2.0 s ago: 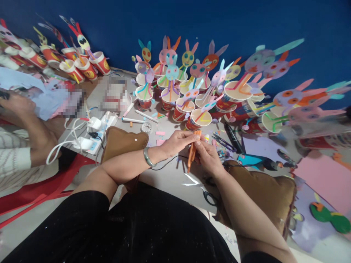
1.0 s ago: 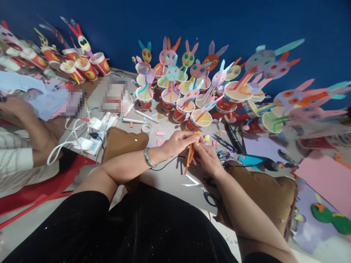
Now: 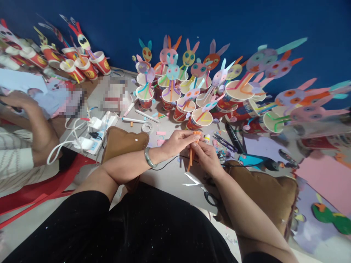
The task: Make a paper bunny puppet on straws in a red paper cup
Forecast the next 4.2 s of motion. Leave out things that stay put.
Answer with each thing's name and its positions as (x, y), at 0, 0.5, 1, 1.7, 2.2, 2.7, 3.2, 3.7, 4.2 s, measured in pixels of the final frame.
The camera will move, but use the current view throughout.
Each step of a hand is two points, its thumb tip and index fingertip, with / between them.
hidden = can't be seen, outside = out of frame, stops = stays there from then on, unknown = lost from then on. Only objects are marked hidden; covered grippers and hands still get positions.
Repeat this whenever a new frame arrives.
right hand: (192, 142)/(190, 151) (192, 143)/(189, 156) (193, 144)/(192, 158) (192, 142)/(189, 153) (193, 143)/(189, 154) (193, 143)/(189, 154) (194, 144)/(188, 156) (193, 145)/(190, 158) (193, 145)/(191, 159)

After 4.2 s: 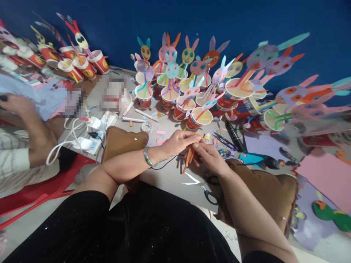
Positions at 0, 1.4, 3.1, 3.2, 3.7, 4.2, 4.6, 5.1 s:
bundle of orange straws: (190, 153) (186, 148) (182, 147) stops
thin black corded heating tool: (224, 141) (224, 141) hidden (226, 155) (191, 167) (187, 162) (186, 160) (186, 159)
left hand: (203, 137)/(205, 141) (193, 126)/(192, 130) (192, 125)/(190, 129) (191, 124)/(190, 129) (190, 123)/(189, 128) (191, 125)/(190, 130) stops
right hand: (193, 144)/(191, 158) (179, 148)/(180, 158) unknown

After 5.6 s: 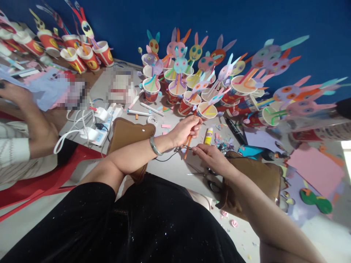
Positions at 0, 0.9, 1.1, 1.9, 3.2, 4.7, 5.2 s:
bundle of orange straws: (189, 140) (190, 139) (190, 140) (192, 140) (196, 143) (195, 151) (194, 151)
thin black corded heating tool: (194, 150) (195, 150) (196, 153) (234, 142) (236, 140) hidden hidden
left hand: (200, 119)/(200, 123) (200, 119)/(200, 124) (199, 119)/(199, 123) (205, 121)/(203, 127) (209, 128)/(215, 134) (219, 135)/(211, 143) (217, 133)/(210, 143)
right hand: (191, 146)/(195, 157) (191, 148)/(199, 158) (191, 151)/(201, 161) (230, 142)/(235, 142) (196, 139)/(188, 145) (214, 135)/(206, 131) (213, 134)/(208, 129)

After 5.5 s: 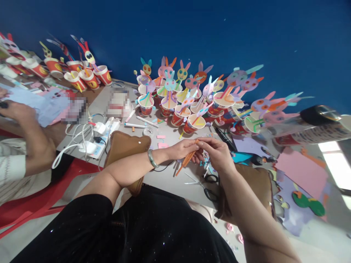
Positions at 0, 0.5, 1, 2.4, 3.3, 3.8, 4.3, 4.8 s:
bundle of orange straws: (187, 159) (189, 159) (188, 159) (190, 153) (181, 170) (182, 170) (187, 155) (189, 158)
small roll of clear tape: (148, 132) (148, 132) (148, 132) (148, 132) (147, 133) (172, 130) (215, 147) (213, 153)
left hand: (205, 145)/(204, 152) (204, 147)/(202, 154) (204, 147)/(202, 153) (203, 142)/(206, 146) (194, 174)/(190, 177) (195, 174)/(190, 179) (202, 145)/(199, 153) (204, 147)/(200, 153)
right hand: (198, 142)/(197, 140) (196, 139)/(195, 142) (195, 139)/(195, 141) (197, 138)/(196, 139) (153, 136)/(149, 133) (177, 133)/(177, 134) (221, 147)/(216, 152) (216, 154)/(218, 157)

